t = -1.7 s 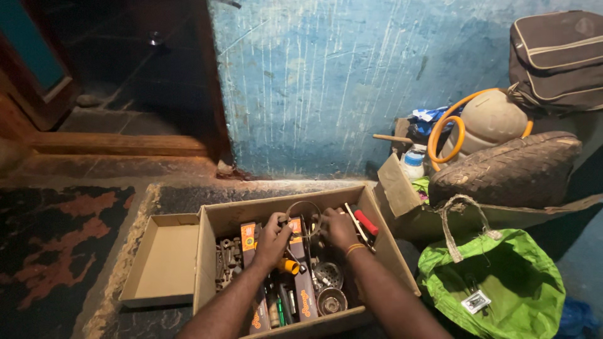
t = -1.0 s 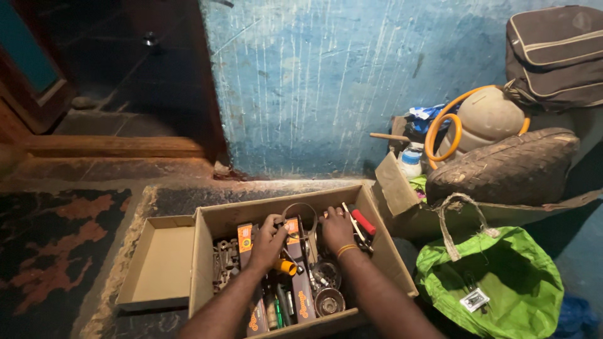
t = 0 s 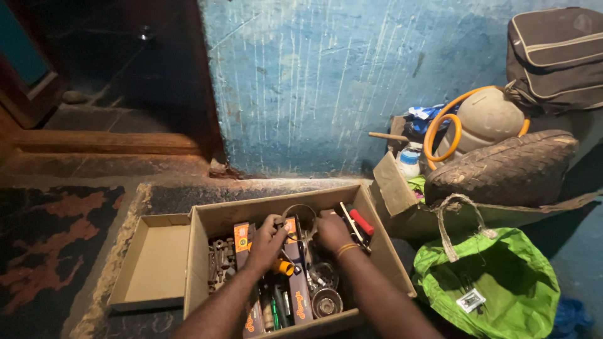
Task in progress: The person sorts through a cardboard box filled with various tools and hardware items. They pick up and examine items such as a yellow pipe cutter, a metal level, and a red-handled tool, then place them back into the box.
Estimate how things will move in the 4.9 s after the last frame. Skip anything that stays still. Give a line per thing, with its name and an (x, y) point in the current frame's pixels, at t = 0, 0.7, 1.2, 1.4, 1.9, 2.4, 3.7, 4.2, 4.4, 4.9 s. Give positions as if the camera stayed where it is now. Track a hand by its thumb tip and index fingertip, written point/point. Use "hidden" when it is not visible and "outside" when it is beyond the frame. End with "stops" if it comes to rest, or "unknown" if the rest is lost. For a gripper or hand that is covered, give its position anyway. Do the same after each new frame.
rusty metal spanner: hidden (304, 232) (317, 210) (317, 214) (314, 214) (315, 226) hidden hidden hidden hidden
left hand: (287, 227)/(285, 222) (295, 229)/(292, 225) (292, 232)/(292, 220) (287, 236)/(284, 233) (295, 271)/(289, 253) (296, 289)/(297, 256) (296, 298)/(293, 258) (294, 290)/(296, 254) (296, 278)/(297, 253) (262, 221)/(257, 215)
right hand: (318, 230)/(318, 226) (294, 247)/(299, 231) (315, 222)/(314, 216) (318, 223)/(317, 220) (314, 224)/(315, 225) (317, 227)/(317, 234) (322, 243)/(322, 233) (318, 236)/(320, 230) (318, 236)/(320, 231) (323, 224)/(324, 221)

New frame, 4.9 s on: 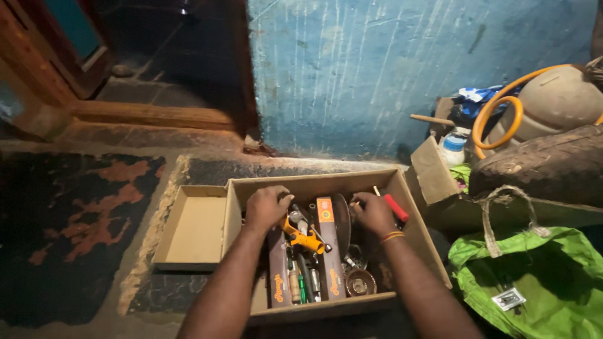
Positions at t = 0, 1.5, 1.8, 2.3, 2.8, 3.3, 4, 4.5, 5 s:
cream slotted plate: (379, 196) (379, 196) (379, 196) (379, 196) (398, 202) (396, 192) (359, 173) (360, 178) (359, 180)
left hand: (292, 197)/(287, 191) (261, 177)/(259, 178) (261, 177)/(257, 175) (373, 214)/(370, 205) (378, 213)/(376, 206) (386, 200)/(384, 198) (356, 185)/(351, 175) (358, 192)/(350, 176) (357, 192)/(351, 177)
right hand: (354, 205)/(355, 202) (407, 205)/(408, 200) (422, 208)/(421, 202) (396, 225)/(405, 215) (407, 210)/(412, 209) (425, 206)/(425, 207) (397, 214)/(394, 207) (378, 219)/(384, 216) (391, 202)/(397, 200)

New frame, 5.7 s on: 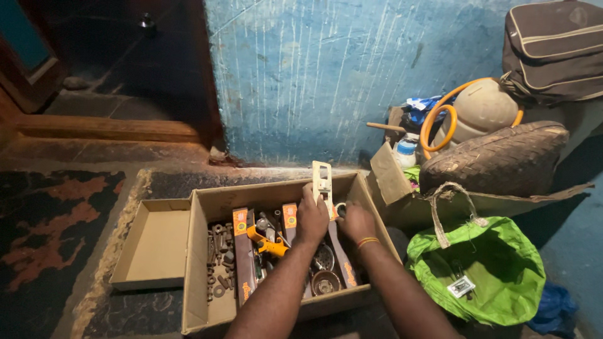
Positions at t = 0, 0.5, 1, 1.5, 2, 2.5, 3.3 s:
cream slotted plate: (322, 186) (324, 188) (323, 187) (324, 190) (325, 189) (326, 190) (330, 202)
left hand: (320, 197)/(314, 184) (321, 199)/(315, 184) (320, 198)/(314, 185) (322, 199)/(316, 186) (322, 199)/(316, 185) (324, 200)/(318, 187) (327, 206)/(323, 197)
right hand: (337, 219)/(348, 208) (341, 210)/(348, 202) (355, 198)/(359, 193) (349, 207)/(354, 198) (349, 227)/(356, 224) (343, 235)/(350, 230) (348, 216)/(349, 214)

